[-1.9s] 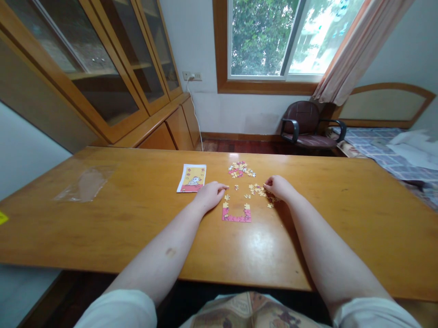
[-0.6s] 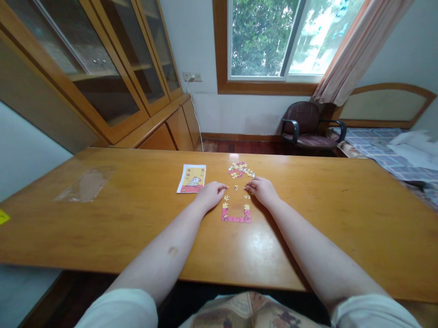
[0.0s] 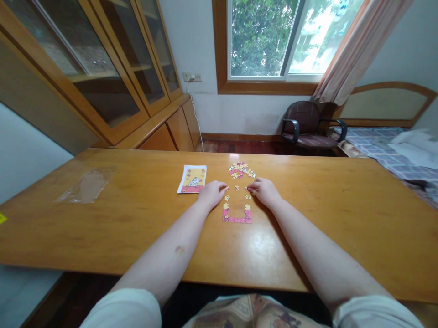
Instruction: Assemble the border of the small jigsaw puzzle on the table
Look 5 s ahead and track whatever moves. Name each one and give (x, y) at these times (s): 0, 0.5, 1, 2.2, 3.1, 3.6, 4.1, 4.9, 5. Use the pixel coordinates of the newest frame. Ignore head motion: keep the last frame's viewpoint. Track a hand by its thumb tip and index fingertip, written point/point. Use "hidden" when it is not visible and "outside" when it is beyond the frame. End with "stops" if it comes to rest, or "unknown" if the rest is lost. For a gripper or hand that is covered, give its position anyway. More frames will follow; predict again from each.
small yellow puzzle piece: hidden hidden hidden (258, 189) (257, 190) (248, 189) (230, 187) stops
right hand: (249, 188)/(248, 188) (248, 188)/(248, 188) (253, 185)/(251, 185) (259, 190)/(258, 190) (259, 191)/(257, 192) (251, 189)/(252, 189) (234, 187)/(231, 183) stops

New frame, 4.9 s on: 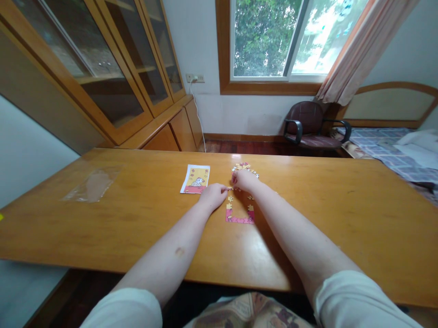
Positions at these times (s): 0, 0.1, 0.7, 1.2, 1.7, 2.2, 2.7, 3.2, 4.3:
right hand: (236, 188)/(232, 184) (236, 189)/(232, 185) (236, 185)/(233, 183) (245, 184)/(241, 183) (242, 187)/(242, 187) (243, 189)/(242, 188) (263, 173)/(261, 173) (274, 187)/(273, 188) (281, 198)/(277, 199)

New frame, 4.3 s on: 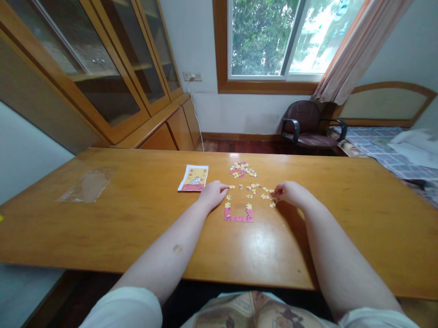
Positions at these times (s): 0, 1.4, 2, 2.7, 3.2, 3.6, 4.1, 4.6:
small yellow puzzle piece: (274, 195) (272, 196) (238, 199) stops
left hand: (226, 189)/(229, 188) (226, 189)/(229, 188) (227, 188)/(229, 188) (226, 188)/(229, 188) (235, 199)/(236, 200) (237, 202)/(235, 204) (236, 201)/(236, 202) (239, 202)/(239, 199)
right hand: (279, 197)/(275, 197) (277, 202)/(275, 201) (242, 198)/(239, 198) (245, 194)/(244, 194) (254, 196)/(250, 198) (250, 202)/(245, 202) (250, 201)/(245, 202) (256, 191)/(253, 193)

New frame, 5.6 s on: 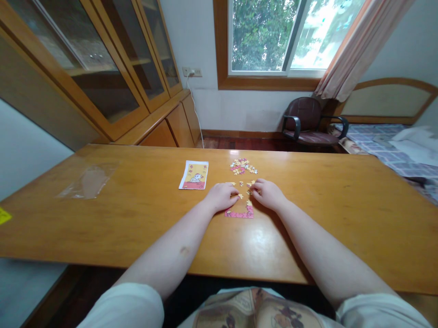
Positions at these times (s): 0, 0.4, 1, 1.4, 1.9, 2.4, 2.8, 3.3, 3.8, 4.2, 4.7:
left hand: (238, 197)/(239, 196) (227, 188)/(227, 189) (231, 196)/(237, 196) (230, 195)/(236, 196) (224, 188)/(228, 190) (231, 194)/(236, 194) (235, 198)/(241, 198) (231, 196)/(237, 197) (232, 198)/(239, 198) (231, 196)/(237, 197) (227, 193)/(232, 194)
right hand: (254, 190)/(251, 191) (251, 196)/(248, 197) (247, 199)/(244, 199) stops

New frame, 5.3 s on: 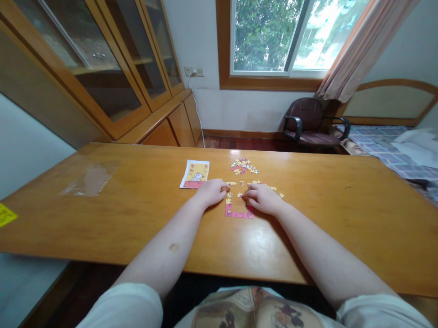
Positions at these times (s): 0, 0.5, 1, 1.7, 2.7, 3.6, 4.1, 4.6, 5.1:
small yellow puzzle piece: (240, 195) (240, 195) (240, 195) (240, 195) (238, 195) (229, 190) stops
left hand: (225, 191)/(230, 191) (228, 194)/(230, 193) (229, 207)/(228, 201) (229, 211)/(227, 206) (226, 200)/(230, 196) (227, 193)/(230, 191) (226, 192)/(227, 192) stops
right hand: (247, 199)/(242, 199) (246, 201)/(240, 200) (252, 210)/(255, 201) (253, 217)/(254, 208) (241, 213)/(241, 200) (233, 211)/(232, 192) (233, 215)/(230, 199) (231, 221)/(227, 203) (230, 219)/(227, 203)

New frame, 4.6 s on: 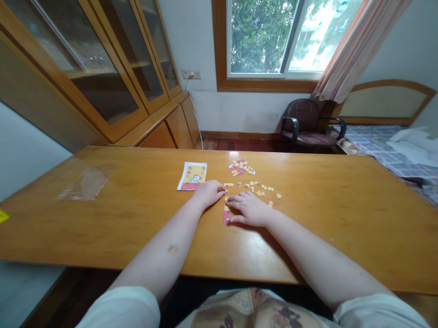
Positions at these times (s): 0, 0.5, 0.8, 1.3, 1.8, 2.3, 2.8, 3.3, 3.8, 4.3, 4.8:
small yellow puzzle piece: hidden hidden hidden (264, 194) (264, 194) (239, 199) (238, 198) (238, 198) (237, 195) (236, 194) (231, 189)
left hand: (225, 192)/(224, 192) (225, 192)/(225, 192) (225, 192)/(224, 192) (222, 190)/(223, 190) (222, 189)/(223, 189) (223, 189)/(223, 189) (221, 187)/(221, 188) (221, 187)/(222, 188) (225, 191)/(226, 189) (234, 196)/(235, 195) (228, 189)/(228, 189)
right hand: (229, 223)/(226, 205) (228, 221)/(225, 204) (232, 212)/(230, 200) (267, 196)/(268, 196) (268, 196)/(270, 199) (243, 200)/(241, 200) (246, 194)/(246, 195) (243, 198)/(243, 200) (242, 196)/(243, 198) (240, 194)/(241, 196) (234, 189)/(235, 190)

